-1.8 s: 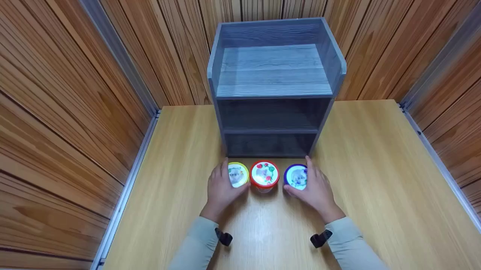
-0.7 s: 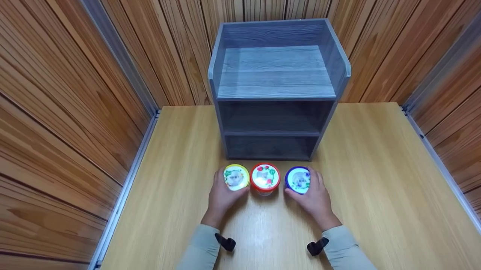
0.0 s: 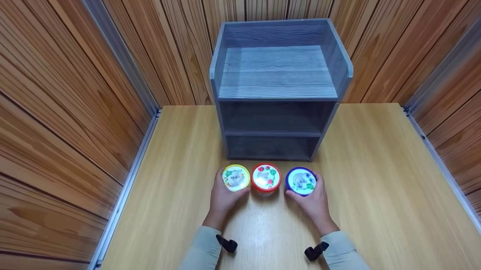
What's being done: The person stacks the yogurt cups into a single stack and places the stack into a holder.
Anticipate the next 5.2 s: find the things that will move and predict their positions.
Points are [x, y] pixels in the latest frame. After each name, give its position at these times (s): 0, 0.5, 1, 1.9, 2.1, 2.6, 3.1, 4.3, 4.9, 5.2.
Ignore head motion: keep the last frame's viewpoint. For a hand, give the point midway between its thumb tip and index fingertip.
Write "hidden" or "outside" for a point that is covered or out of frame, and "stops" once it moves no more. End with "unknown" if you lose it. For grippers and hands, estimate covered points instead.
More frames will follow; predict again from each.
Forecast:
yogurt cup with blue lid: [301, 182] [302, 183] [301, 183] [305, 170] [305, 167] [300, 160] [293, 158] [275, 158] [268, 157] [265, 158]
right hand: [306, 181] [306, 181] [306, 182] [309, 167] [309, 164] [304, 158] [297, 155] [280, 155] [272, 155] [269, 155]

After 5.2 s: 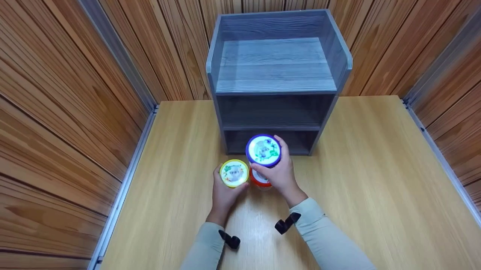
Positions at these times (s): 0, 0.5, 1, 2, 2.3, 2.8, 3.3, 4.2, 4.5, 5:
yogurt cup with yellow lid: [234, 175] [234, 175] [233, 175] [230, 181] [230, 184] [230, 185] stops
yogurt cup with blue lid: [264, 152] [257, 153] [250, 155] [237, 160] [235, 161] [233, 164] stops
right hand: [267, 150] [260, 151] [253, 153] [239, 158] [237, 159] [236, 161] [234, 160] [252, 156] [261, 155] [270, 160]

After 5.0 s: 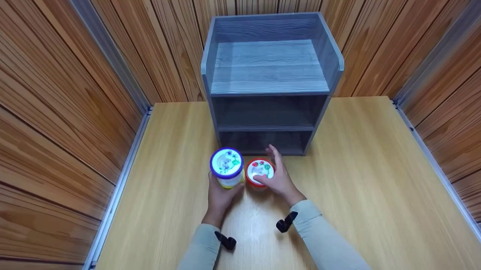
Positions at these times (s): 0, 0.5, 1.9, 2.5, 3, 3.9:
yogurt cup with red lid: [260, 173] [260, 173] [264, 169] [265, 165] [266, 162] [265, 156]
right hand: [265, 161] [266, 166] [266, 166] [268, 161] [268, 159] [269, 151]

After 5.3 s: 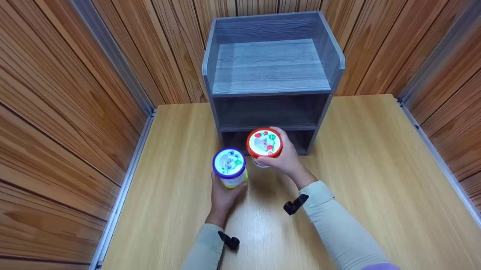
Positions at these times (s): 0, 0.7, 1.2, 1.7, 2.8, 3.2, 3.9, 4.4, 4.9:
yogurt cup with red lid: [264, 147] [263, 144] [260, 141] [257, 140] [243, 142] [239, 143] [234, 145] [231, 147] [229, 148]
right hand: [267, 143] [266, 139] [263, 137] [260, 135] [246, 137] [241, 139] [235, 140] [233, 142] [230, 144]

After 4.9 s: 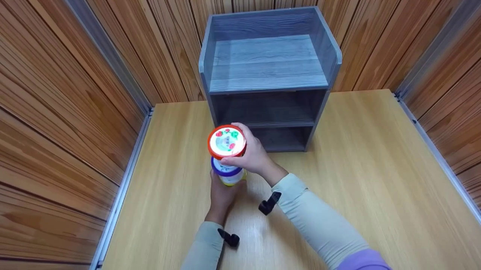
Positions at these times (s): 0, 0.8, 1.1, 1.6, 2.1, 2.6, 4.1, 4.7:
right hand: [229, 141] [228, 143] [229, 141] [234, 137] [244, 128] [255, 118] [304, 57] [323, 43]

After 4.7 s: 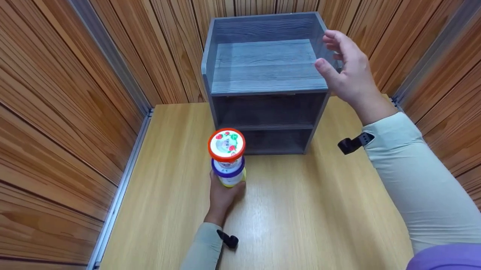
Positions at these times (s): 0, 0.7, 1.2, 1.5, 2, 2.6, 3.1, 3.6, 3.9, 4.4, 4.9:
yogurt cup with yellow lid: [231, 186] [231, 186] [231, 186] [230, 186] [231, 186] [237, 181] [239, 176] [243, 170] [244, 164] [247, 153] [248, 143]
yogurt cup with blue lid: [228, 173] [228, 173] [228, 173] [228, 173] [228, 173] [237, 166] [239, 160] [241, 152] [242, 145] [244, 132] [246, 119]
yogurt cup with red lid: [227, 149] [227, 149] [227, 149] [227, 149] [227, 149] [238, 141] [241, 133] [242, 123] [243, 114] [245, 98] [248, 81]
left hand: [235, 173] [235, 173] [235, 173] [235, 173] [236, 172] [242, 168] [243, 162] [245, 155] [246, 149] [249, 138] [250, 127]
right hand: [324, 47] [335, 45] [329, 52] [328, 54] [326, 56] unknown

